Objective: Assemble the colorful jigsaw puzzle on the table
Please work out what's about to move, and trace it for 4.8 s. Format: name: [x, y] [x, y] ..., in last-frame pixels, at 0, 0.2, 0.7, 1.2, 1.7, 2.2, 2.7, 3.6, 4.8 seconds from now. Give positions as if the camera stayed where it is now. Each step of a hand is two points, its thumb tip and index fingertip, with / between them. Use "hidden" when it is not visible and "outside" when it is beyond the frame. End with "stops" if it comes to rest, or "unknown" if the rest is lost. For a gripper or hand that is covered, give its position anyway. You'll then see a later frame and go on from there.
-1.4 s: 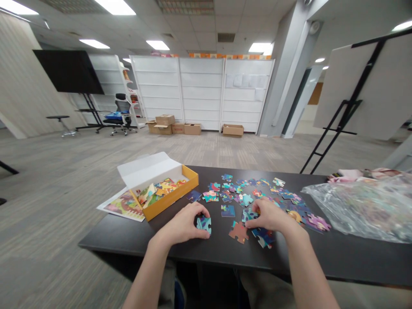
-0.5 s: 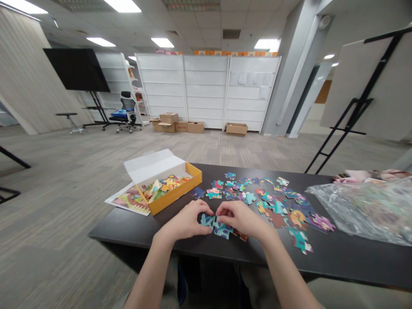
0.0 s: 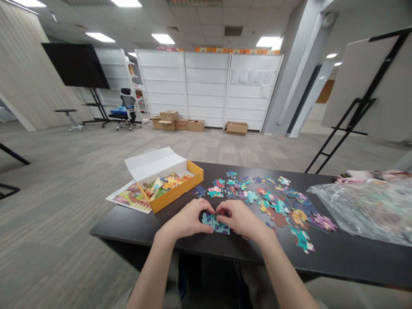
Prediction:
brown puzzle piece with teal edge: [244, 230] [244, 230] [244, 230] [246, 226] [249, 223] [240, 224] [241, 220] [226, 211] [229, 209]
left hand: [211, 232]/[214, 217] [213, 230]/[215, 216] [213, 211]/[214, 215] [224, 232]/[222, 215] [221, 235]/[222, 220] [221, 236]/[223, 222] [221, 236]/[223, 223] [220, 211]/[225, 205] [221, 233]/[216, 208]
right hand: [219, 219]/[216, 217] [220, 217]/[219, 215] [249, 217]/[249, 213] [246, 238]/[244, 220] [249, 235]/[248, 217] [242, 233]/[235, 218] [243, 224]/[236, 215] [230, 208]/[233, 206] [233, 206]/[233, 202]

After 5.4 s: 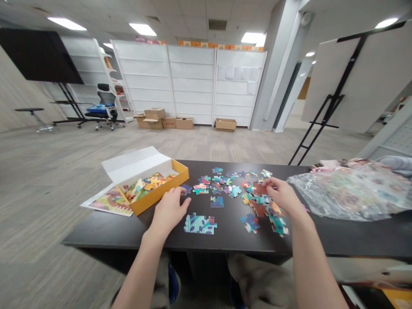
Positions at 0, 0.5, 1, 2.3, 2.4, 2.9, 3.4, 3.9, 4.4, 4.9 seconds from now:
brown puzzle piece with teal edge: [260, 188] [288, 193] hidden hidden hidden [291, 196] stops
left hand: [188, 200]/[186, 195] [186, 192]/[181, 189] [189, 189]/[183, 186] [210, 226]/[213, 218] [212, 225]/[214, 217] [213, 223]/[215, 215] [207, 224]/[209, 218] [203, 226]/[206, 220] [202, 225]/[205, 220] [200, 224]/[202, 220]
right hand: [268, 187]/[263, 188] [288, 191]/[287, 193] [289, 196]/[290, 194] [282, 230]/[278, 217] [282, 229]/[279, 218] [263, 198]/[265, 199] [250, 191]/[249, 190] [238, 195]/[237, 196] [218, 206]/[214, 204] [212, 208]/[220, 207]

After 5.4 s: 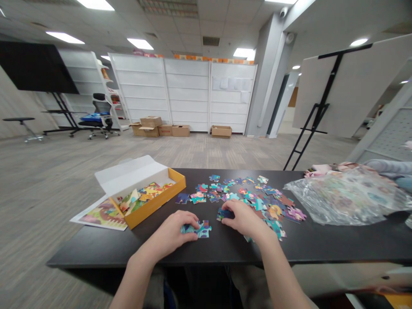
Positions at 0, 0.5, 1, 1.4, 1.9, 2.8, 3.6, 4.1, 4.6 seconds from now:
red and teal puzzle piece: [202, 188] [202, 188] [202, 188] [202, 188] [202, 188] [202, 188] [204, 186] [199, 215] [196, 221]
left hand: [196, 237]/[199, 232] [196, 237]/[199, 230] [199, 236]/[203, 224] [201, 233]/[203, 223] [202, 222]/[203, 219] [189, 211]/[188, 215] [198, 239]/[199, 225] [186, 215]/[187, 219] [190, 217]/[190, 221]
right hand: [224, 220]/[223, 212] [227, 220]/[223, 212] [229, 220]/[222, 212] [229, 213]/[222, 208] [223, 213]/[218, 204] [213, 191]/[210, 190] [206, 188]/[205, 184] [202, 214]/[203, 210] [202, 219]/[201, 218]

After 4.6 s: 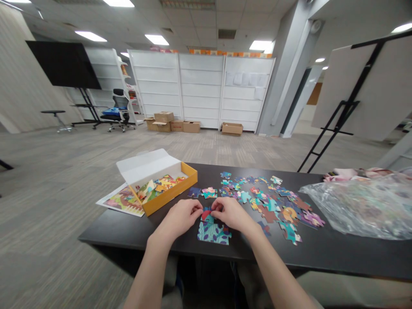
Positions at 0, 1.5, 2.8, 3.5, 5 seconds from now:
orange and blue puzzle piece: [255, 191] [255, 191] [253, 186] [230, 191] [209, 206]
left hand: [202, 211]/[202, 215] [207, 215]/[209, 213] [205, 208]/[208, 204] [204, 203]/[211, 198] [204, 207]/[210, 203]
right hand: [213, 214]/[213, 213] [215, 241]/[211, 223] [251, 190]/[248, 184] [234, 191]/[235, 189] [214, 208]/[210, 205]

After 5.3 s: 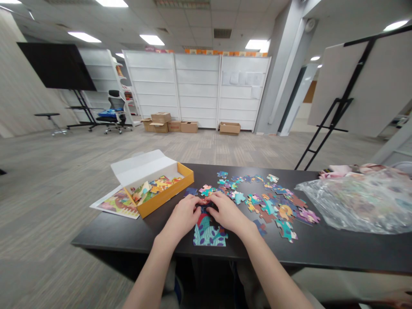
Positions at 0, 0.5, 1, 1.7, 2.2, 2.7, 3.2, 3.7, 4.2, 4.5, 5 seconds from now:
left hand: [197, 208]/[204, 206] [197, 209]/[202, 207] [198, 210]/[200, 214] [200, 218]/[199, 212] [201, 221]/[200, 213] [204, 218]/[205, 210] [209, 211]/[211, 205] [213, 217]/[213, 208] stops
right hand: [210, 208]/[204, 204] [211, 208]/[205, 210] [211, 210]/[204, 212] [211, 211]/[201, 213] [210, 210]/[203, 211] [210, 218]/[207, 211] [214, 225]/[213, 212] [296, 192]/[290, 192] [300, 189]/[298, 190] [294, 197]/[296, 198] [284, 213]/[278, 200]

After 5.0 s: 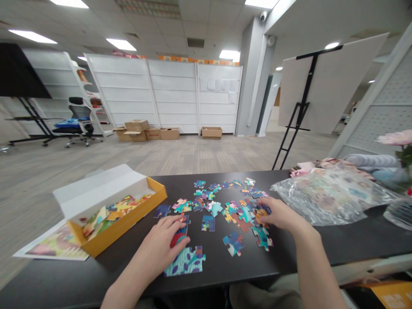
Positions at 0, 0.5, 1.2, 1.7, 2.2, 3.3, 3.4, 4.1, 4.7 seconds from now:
blue edge puzzle piece: [208, 223] [208, 223] [208, 223] [208, 223] [209, 224] [205, 217] [187, 206] [158, 221] [153, 225]
dark blue and purple puzzle piece: [263, 208] [266, 207] [230, 219] [238, 211] hidden hidden hidden hidden hidden
brown puzzle piece: [243, 225] [243, 225] [243, 225] [243, 225] [243, 225] [243, 218] [241, 219] [237, 215] [234, 206]
left hand: [187, 238]/[187, 227] [185, 239]/[185, 229] [189, 215]/[190, 209] [189, 212]/[188, 202] [206, 231]/[207, 223] [202, 220]/[208, 211] [186, 209]/[189, 201] [149, 220]/[154, 216] [191, 209]/[195, 209]
right hand: [262, 218]/[256, 205] [267, 213]/[259, 206] [227, 222]/[223, 218] [234, 214]/[233, 209] [240, 205]/[237, 203] [245, 226]/[240, 215] [244, 224]/[240, 213] [239, 220]/[236, 208] [237, 206]/[236, 200]

